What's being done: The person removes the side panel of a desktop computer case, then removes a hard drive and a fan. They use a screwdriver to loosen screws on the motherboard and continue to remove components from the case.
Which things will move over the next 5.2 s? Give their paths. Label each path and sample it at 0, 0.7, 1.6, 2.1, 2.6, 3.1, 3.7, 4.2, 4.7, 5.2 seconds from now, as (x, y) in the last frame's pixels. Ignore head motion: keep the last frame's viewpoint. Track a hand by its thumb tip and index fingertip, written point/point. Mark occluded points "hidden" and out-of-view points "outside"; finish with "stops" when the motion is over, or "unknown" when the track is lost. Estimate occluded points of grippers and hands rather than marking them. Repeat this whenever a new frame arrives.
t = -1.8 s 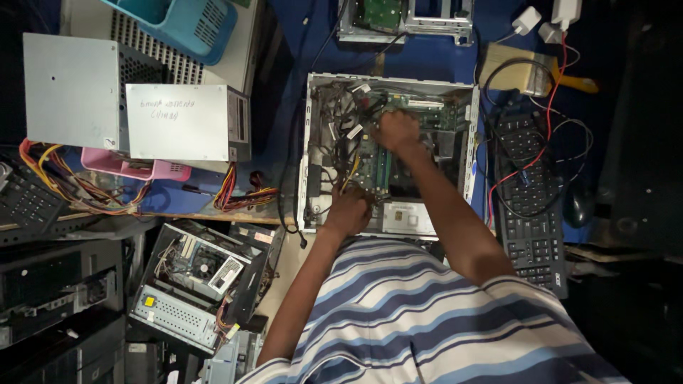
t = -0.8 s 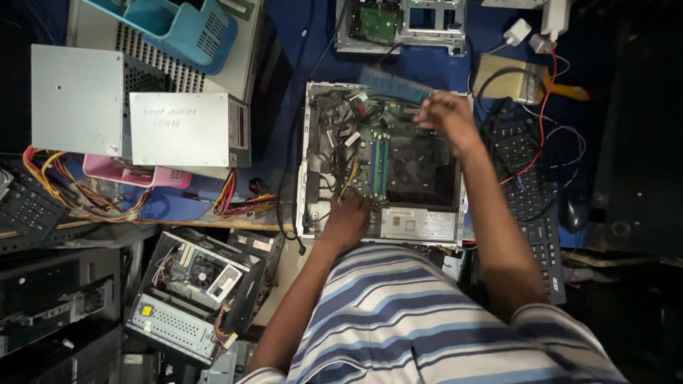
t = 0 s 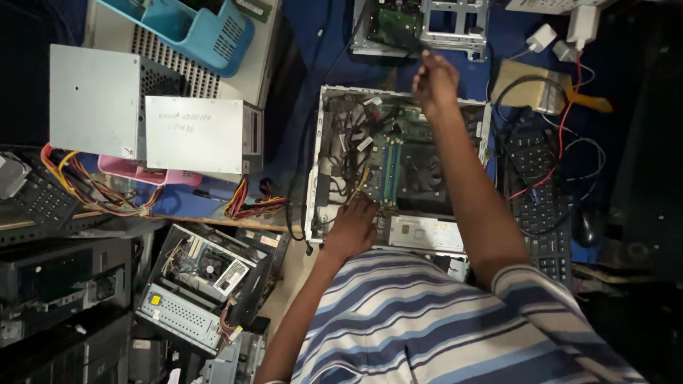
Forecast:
left hand: (373, 229)/(376, 204) (372, 228)/(376, 203) (372, 226)/(376, 209) (373, 229)/(370, 215) (373, 229)/(371, 214) (374, 229)/(373, 214) (391, 201)/(386, 186) (411, 168)/(400, 157) (407, 166)/(401, 165) (408, 163)/(398, 162)
right hand: (426, 52)/(430, 61) (448, 94)/(446, 93) (472, 180)/(483, 171) (471, 180)/(482, 170) (471, 180)/(482, 170) (450, 181)/(486, 164) stops

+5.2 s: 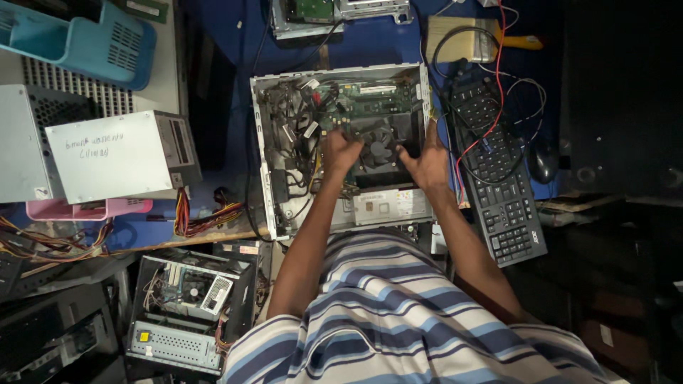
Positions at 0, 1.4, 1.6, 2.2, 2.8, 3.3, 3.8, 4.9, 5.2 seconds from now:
left hand: (360, 139)/(351, 140) (362, 141)/(353, 137) (364, 141)/(353, 136) (362, 140)/(355, 140) (367, 142)/(351, 134) (373, 163)/(358, 147) (369, 167)/(353, 170) (369, 135)/(357, 124) (408, 116)/(407, 103)
right hand: (399, 149)/(435, 118) (396, 152)/(406, 111) (394, 154)/(403, 108) (392, 153)/(403, 108) (396, 153)/(402, 109) (403, 146)/(410, 141) (397, 148)/(406, 154) (421, 177)/(438, 164) (428, 194)/(433, 185)

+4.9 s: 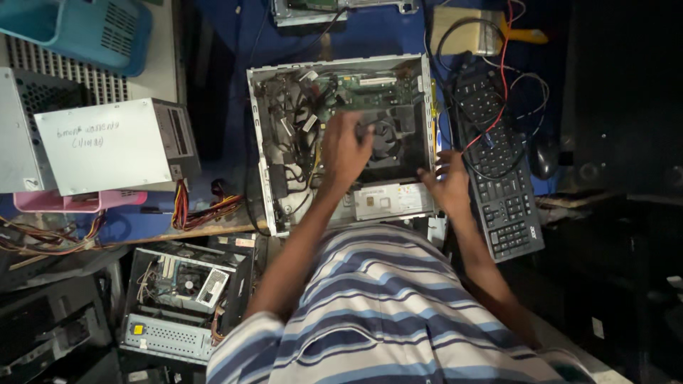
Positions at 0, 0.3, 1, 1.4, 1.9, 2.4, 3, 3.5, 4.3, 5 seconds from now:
black plastic fan shroud: (388, 143) (388, 143) (394, 145) (393, 142) (391, 142) (382, 142) (383, 143) (380, 138) (347, 146) (362, 72)
left hand: (370, 130)/(358, 119) (409, 111)/(408, 98) (414, 119)/(417, 104) (415, 116)/(420, 100) (352, 120)/(338, 108) (360, 143)/(344, 131) (359, 138)/(345, 134) (357, 128)/(350, 131) (328, 145)/(312, 126) (305, 196)/(292, 177)
right hand: (421, 173)/(438, 160) (428, 190)/(433, 182) (428, 189)/(420, 174) (425, 182)/(422, 171) (413, 190)/(418, 168) (399, 161)/(410, 148) (394, 148)/(402, 142) (394, 140)/(398, 132) (390, 170)/(385, 161) (403, 107)/(410, 94)

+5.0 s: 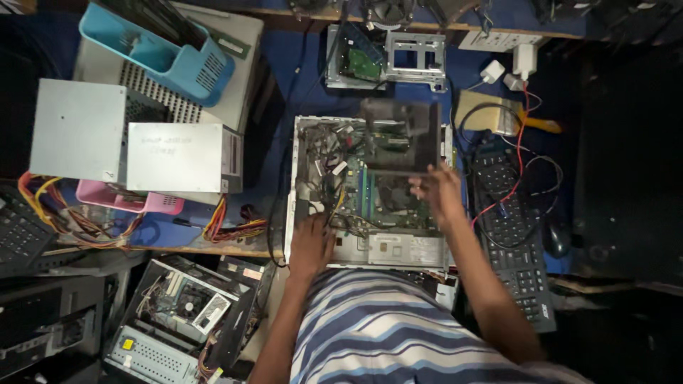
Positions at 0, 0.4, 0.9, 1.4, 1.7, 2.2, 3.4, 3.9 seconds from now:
black plastic fan shroud: (400, 135) (379, 82) (369, 51) (374, 56) stops
right hand: (432, 170)/(438, 160) (408, 111)/(408, 110) (396, 71)/(396, 70) (399, 83)/(398, 79) (421, 107)/(419, 98) (453, 175)/(449, 172) (446, 198)/(459, 186) (446, 198)/(458, 187)

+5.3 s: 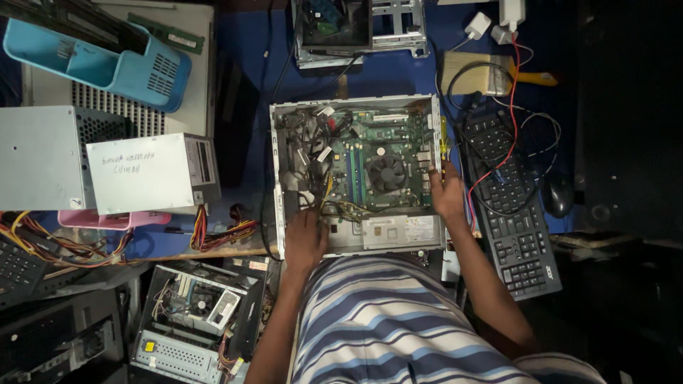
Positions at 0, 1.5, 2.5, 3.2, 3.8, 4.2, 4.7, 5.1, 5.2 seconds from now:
left hand: (324, 223)/(317, 219) (352, 162)/(377, 159) (349, 162)/(380, 157) (366, 162)/(378, 161) (360, 159)/(377, 162) (351, 160)/(376, 160) (350, 177)/(352, 166) (345, 206)/(337, 206) (344, 211)/(336, 211)
right hand: (432, 168)/(436, 163) (434, 173)/(438, 168) (433, 173)/(436, 169) (433, 175)/(435, 168) (432, 174)/(435, 168) (430, 174)/(435, 165) (438, 174)/(439, 171) (451, 174)/(453, 172) (450, 175)/(451, 175)

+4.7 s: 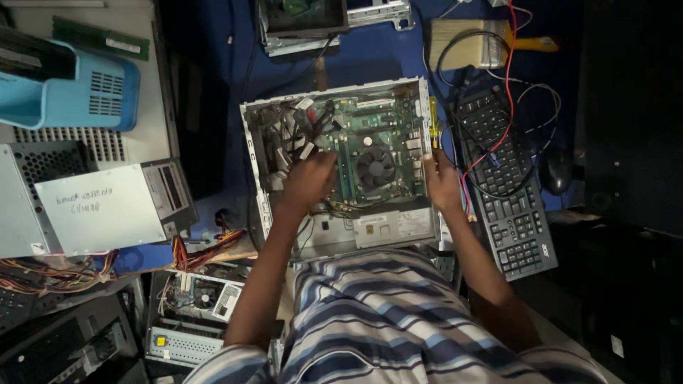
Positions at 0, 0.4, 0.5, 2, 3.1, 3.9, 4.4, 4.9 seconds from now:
yellow screwdriver: (435, 135) (435, 135) (435, 135) (475, 121) (469, 125) (468, 127) (464, 126) (631, 283)
left hand: (332, 170)/(333, 157) (330, 203)/(321, 205) (328, 210)/(320, 210) (356, 161)/(345, 146) (370, 195)/(348, 148) (368, 195)/(349, 152) (365, 193)/(348, 152) (500, 217)/(532, 189)
right hand: (429, 155)/(431, 150) (445, 151)/(447, 148) (444, 152)/(445, 151) (435, 128)/(434, 125) (431, 125)/(431, 123) (428, 128)/(429, 127) (425, 128)/(426, 127) (518, 208)/(520, 214)

